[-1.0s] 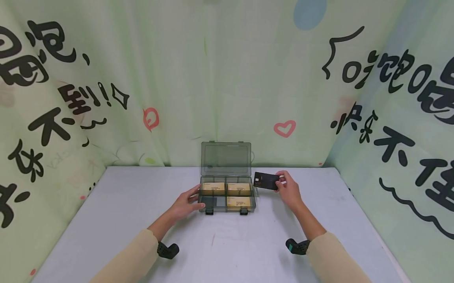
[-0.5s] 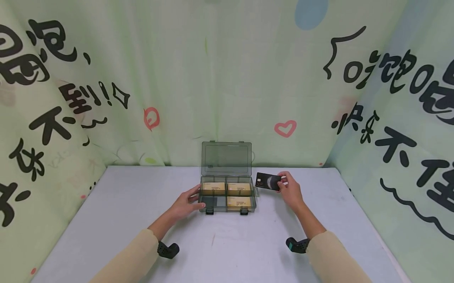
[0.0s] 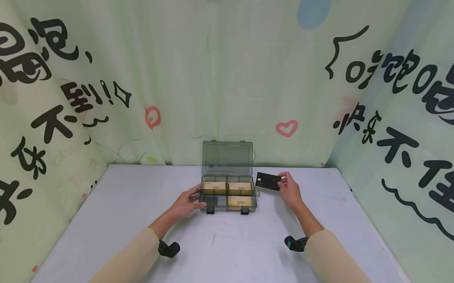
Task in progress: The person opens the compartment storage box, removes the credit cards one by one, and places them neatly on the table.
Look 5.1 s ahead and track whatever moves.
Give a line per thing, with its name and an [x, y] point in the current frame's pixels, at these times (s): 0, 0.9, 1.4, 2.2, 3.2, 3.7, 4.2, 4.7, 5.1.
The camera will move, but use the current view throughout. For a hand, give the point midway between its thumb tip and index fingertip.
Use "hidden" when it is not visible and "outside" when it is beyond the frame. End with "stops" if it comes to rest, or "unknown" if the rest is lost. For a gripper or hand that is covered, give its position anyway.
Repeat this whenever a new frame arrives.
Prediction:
black credit card: [268, 182] [267, 187] [266, 189] stops
right hand: [283, 178] [281, 183] [279, 185] [278, 187] [278, 187] [275, 186] [271, 186] [265, 188] [261, 189]

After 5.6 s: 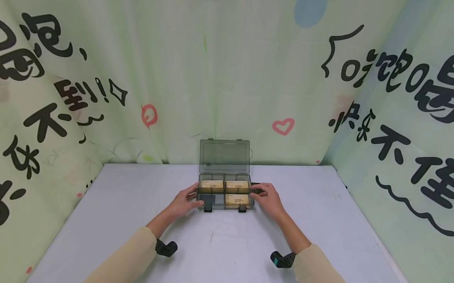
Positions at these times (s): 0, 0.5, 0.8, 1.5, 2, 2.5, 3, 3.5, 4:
right hand: [256, 190] [252, 192] [252, 193] [250, 195] [250, 196] [249, 196] [250, 195] [252, 196] [254, 197]

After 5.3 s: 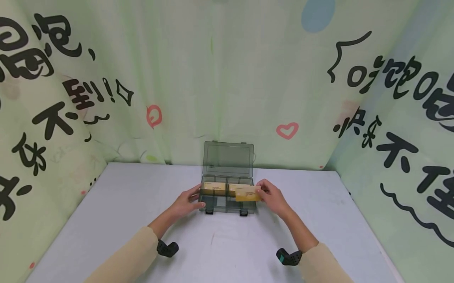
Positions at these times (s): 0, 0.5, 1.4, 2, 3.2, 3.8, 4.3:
gold credit card: [248, 194] [251, 193] [266, 193] [273, 197] [268, 207] [267, 207] [264, 208]
right hand: [261, 187] [266, 188] [282, 189] [289, 194] [280, 202] [278, 200] [269, 192]

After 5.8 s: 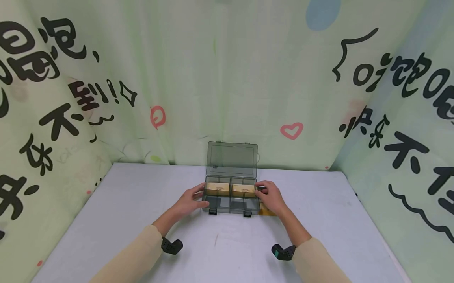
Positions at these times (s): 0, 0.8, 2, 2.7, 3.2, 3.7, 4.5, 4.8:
gold credit card: [243, 190] [243, 190] [243, 190] [243, 190] [234, 191] stops
right hand: [260, 187] [257, 185] [248, 186] stops

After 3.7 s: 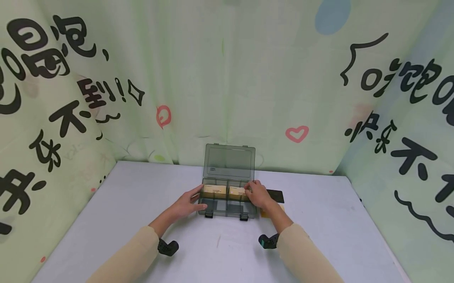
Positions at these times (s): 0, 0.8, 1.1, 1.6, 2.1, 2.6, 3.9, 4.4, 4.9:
gold credit card: [240, 193] [240, 192] [240, 192] [240, 191] [242, 188] [246, 184] [257, 188] [264, 191] [271, 194]
right hand: [250, 189] [251, 189] [251, 188] [251, 187] [255, 186] [259, 183] [273, 185] [279, 186] [286, 190]

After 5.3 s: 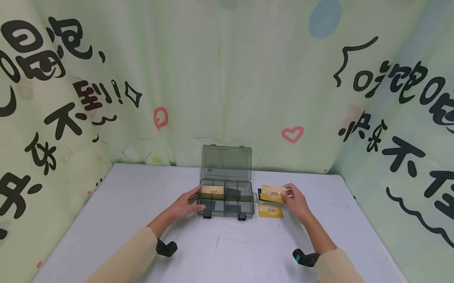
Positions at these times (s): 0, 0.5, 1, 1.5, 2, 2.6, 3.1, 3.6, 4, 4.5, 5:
gold credit card: [273, 194] [280, 195] [283, 196] [286, 197] [289, 197] stops
right hand: [287, 191] [293, 192] [296, 192] [299, 194] [302, 193] [307, 192] [307, 193] [305, 194] [306, 194] [301, 190] [287, 185]

